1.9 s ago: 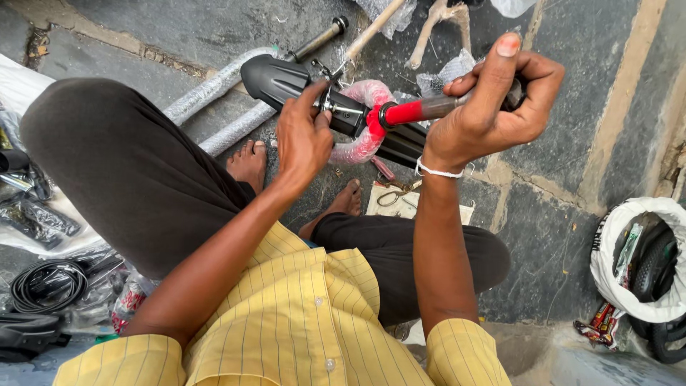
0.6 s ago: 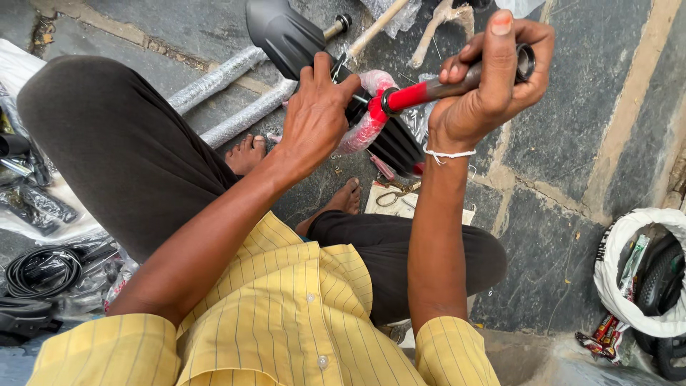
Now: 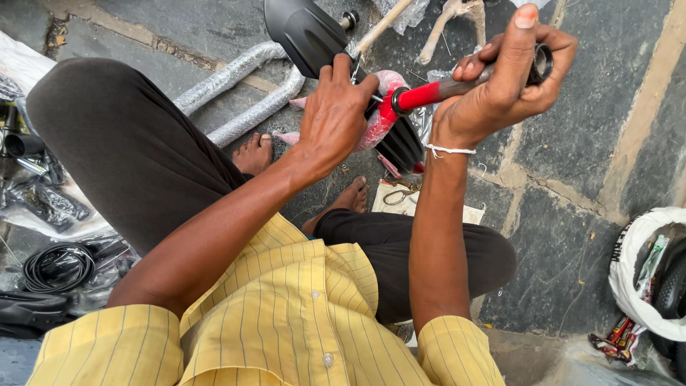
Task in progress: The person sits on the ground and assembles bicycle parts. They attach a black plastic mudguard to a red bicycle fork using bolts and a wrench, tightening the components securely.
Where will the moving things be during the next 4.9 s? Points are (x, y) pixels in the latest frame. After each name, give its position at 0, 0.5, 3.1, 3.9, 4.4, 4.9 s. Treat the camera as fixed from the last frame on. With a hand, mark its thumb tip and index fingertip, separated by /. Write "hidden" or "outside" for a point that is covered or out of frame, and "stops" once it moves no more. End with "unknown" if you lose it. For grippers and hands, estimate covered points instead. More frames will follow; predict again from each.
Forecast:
red bicycle fork: (416, 96) (410, 94) (402, 65) (403, 92) (402, 75) (412, 85)
black plastic mudguard: (364, 102) (363, 96) (371, 93) (363, 102) (363, 89) (373, 90)
left hand: (342, 99)/(368, 75) (360, 104)/(370, 36) (383, 124)/(343, 66) (369, 126)/(354, 103) (373, 119)/(352, 84) (378, 130)/(359, 90)
right hand: (535, 25)/(518, 47) (521, 17)/(512, 34) outside (414, 95)/(416, 78) (411, 95)/(416, 81) (407, 60)/(391, 68)

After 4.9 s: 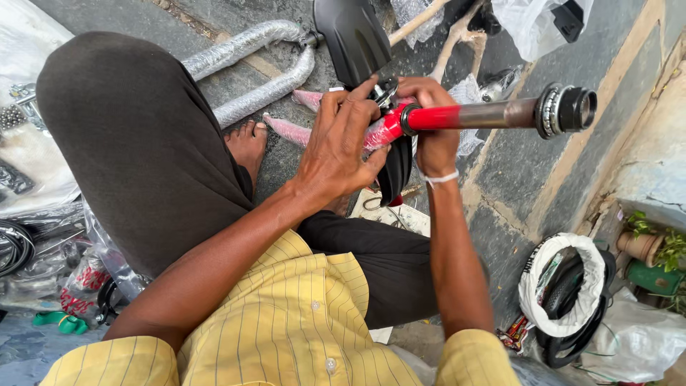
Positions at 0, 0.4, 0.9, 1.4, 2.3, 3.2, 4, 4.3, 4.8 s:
black plastic mudguard: (384, 113) (380, 111) (382, 109) (383, 110) (381, 109) (379, 107) (392, 130) stops
left hand: (381, 153)/(374, 112) (378, 151)/(370, 104) (378, 153)/(373, 111) (382, 154)/(373, 115) (382, 151)/(375, 85) (385, 150)/(367, 80) (367, 123)/(368, 114) (378, 114)/(372, 98) (376, 121)/(371, 103)
right hand: (424, 93)/(403, 94) (395, 140)/(411, 100) (399, 142)/(398, 101) (391, 143)/(391, 109) (397, 126)/(397, 102) (429, 119)/(432, 88) (494, 61)/(489, 65) (492, 70)/(489, 68) (488, 63)/(482, 79)

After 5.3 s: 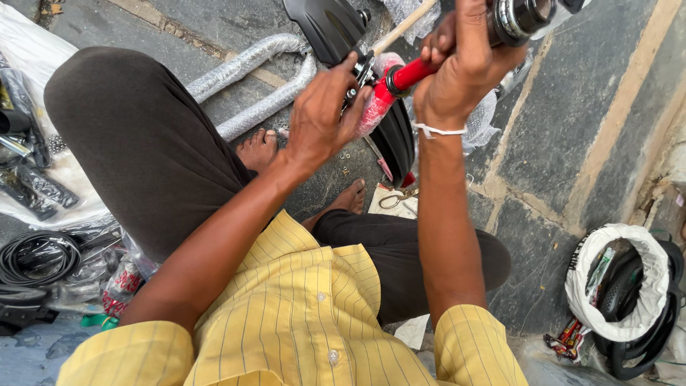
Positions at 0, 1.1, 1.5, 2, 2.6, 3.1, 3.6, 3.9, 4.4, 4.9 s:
red bicycle fork: (407, 75) (398, 67) (399, 67) (397, 67) (394, 66) (387, 66) (384, 59) (398, 72) (403, 88) (328, 32)
black plastic mudguard: (379, 102) (365, 99) (368, 101) (367, 101) (364, 93) (360, 90) (359, 83) (366, 86) (369, 103) (365, 64)
brake caliper with long bolt: (362, 73) (355, 64) (357, 63) (355, 63) (354, 60) (348, 64) (343, 58) (354, 63) (359, 77) (298, 31)
left hand: (370, 88)/(359, 63) (352, 82)/(345, 45) (358, 82)/(346, 43) (360, 83)/(344, 41) (352, 78)/(340, 43) (371, 107)/(337, 40) (368, 98)/(333, 39) (376, 109)/(341, 46) (379, 116)/(355, 73) (340, 58)/(298, 26)
right hand: outside/(466, 9) outside/(454, 2) outside/(445, 12) outside/(441, 12) outside/(437, 10) (434, 0)/outside (366, 146)/(401, 71) (388, 152)/(416, 80) (448, 100)/(486, 28) (354, 150)/(359, 154)

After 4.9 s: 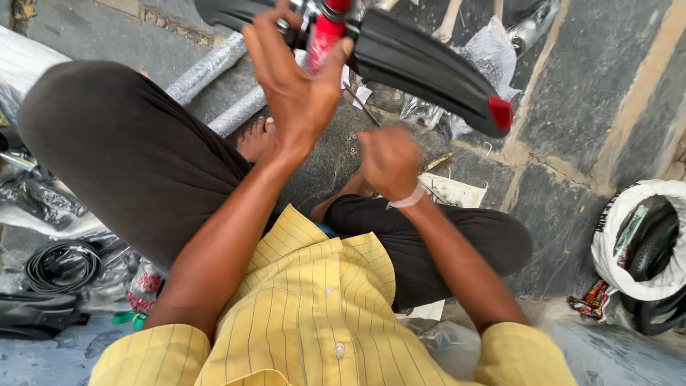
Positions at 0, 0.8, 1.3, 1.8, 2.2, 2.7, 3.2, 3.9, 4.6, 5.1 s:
red bicycle fork: (330, 16) outside (389, 14) (386, 12) (383, 13) (382, 16) (386, 19) (380, 13) (394, 16) (390, 11)
black plastic mudguard: (375, 48) (396, 22) (376, 55) (379, 58) (376, 62) (373, 61) (377, 62) (392, 56) (402, 56) (398, 55)
brake caliper with long bolt: (297, 19) outside (345, 20) (343, 19) (341, 23) (340, 24) (345, 27) (346, 15) (360, 16) (357, 14)
left hand: (347, 43)/(296, 14) (368, 31)/outside (381, 58)/outside (377, 59)/outside (375, 60)/outside (375, 61)/(328, 0) (377, 64)/(331, 3) (378, 54)/outside (387, 60)/outside (386, 54)/outside
right hand: (368, 137)/(374, 139) (349, 153)/(347, 146) (397, 43)/(398, 30) (382, 57)/(388, 44) (385, 59)/(388, 45) (393, 57)/(395, 50) (385, 58)/(388, 46) (350, 131)/(354, 121) (345, 130)/(349, 106) (351, 132)/(350, 118)

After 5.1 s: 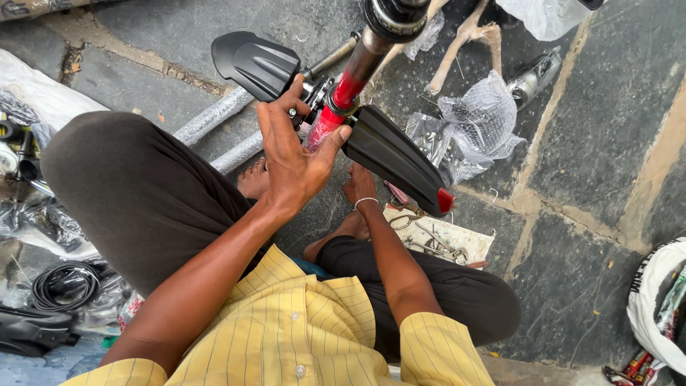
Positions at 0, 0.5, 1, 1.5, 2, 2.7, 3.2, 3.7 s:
red bicycle fork: (345, 92) (344, 88) (346, 94) (344, 98) (342, 97) (338, 91) (330, 86) (336, 90)
black plastic mudguard: (356, 129) (358, 127) (345, 134) (341, 133) (345, 132) (351, 127) (353, 124) (346, 133)
brake caliper with long bolt: (314, 96) (310, 95) (306, 101) (304, 101) (306, 101) (305, 95) (296, 94) (301, 96)
small metal nut: hidden hidden hidden hidden hidden hidden (328, 192) (346, 120)
left hand: (346, 128)/(298, 79) (341, 128)/(290, 79) (342, 136)/(292, 88) (340, 135)/(288, 86) (342, 136)/(290, 89) (337, 127)/(283, 80) stops
right hand: (353, 179)/(353, 166) (359, 196)/(354, 192) (358, 126)/(362, 118) (354, 127)/(355, 116) (350, 129)/(354, 117) (350, 185)/(350, 176) (337, 198)/(333, 194) (351, 126)/(353, 115)

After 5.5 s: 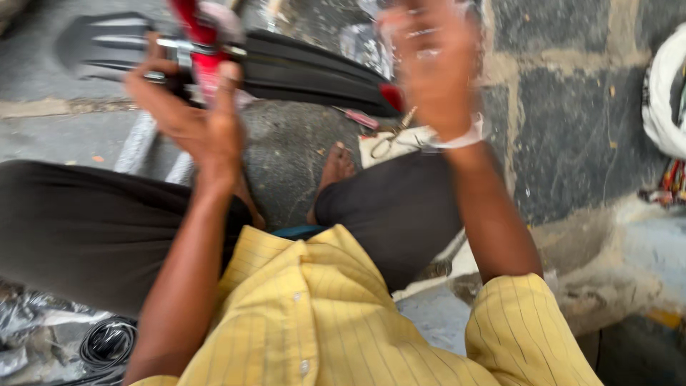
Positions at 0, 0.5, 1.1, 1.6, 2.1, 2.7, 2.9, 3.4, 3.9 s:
red bicycle fork: (202, 38) (172, 38) (139, 38) (159, 34) (167, 17) (175, 13) (178, 12) (172, 14) (183, 26)
black plastic mudguard: (257, 64) (239, 54) (219, 43) (212, 60) (198, 54) (203, 55) (209, 55) (201, 54) (211, 63)
brake caliper with long bolt: (171, 56) (140, 66) (104, 78) (139, 64) (136, 49) (139, 45) (144, 45) (137, 46) (147, 50)
small steel wrench: hidden hidden hidden (278, 67) (231, 68) (237, 76) (238, 78) (217, 69) (222, 48)
small metal nut: (238, 51) hidden hidden (195, 50) (197, 47) (200, 45) (203, 45) hidden hidden
right hand: (399, 23)/(397, 8) (443, 178)/(439, 174) (465, 146)/(464, 150) (283, 68)/(281, 61) (234, 76)/(234, 65) (278, 23)/(269, 22) (254, 99)/(246, 78) (216, 33)/(206, 26) (217, 23)/(210, 14)

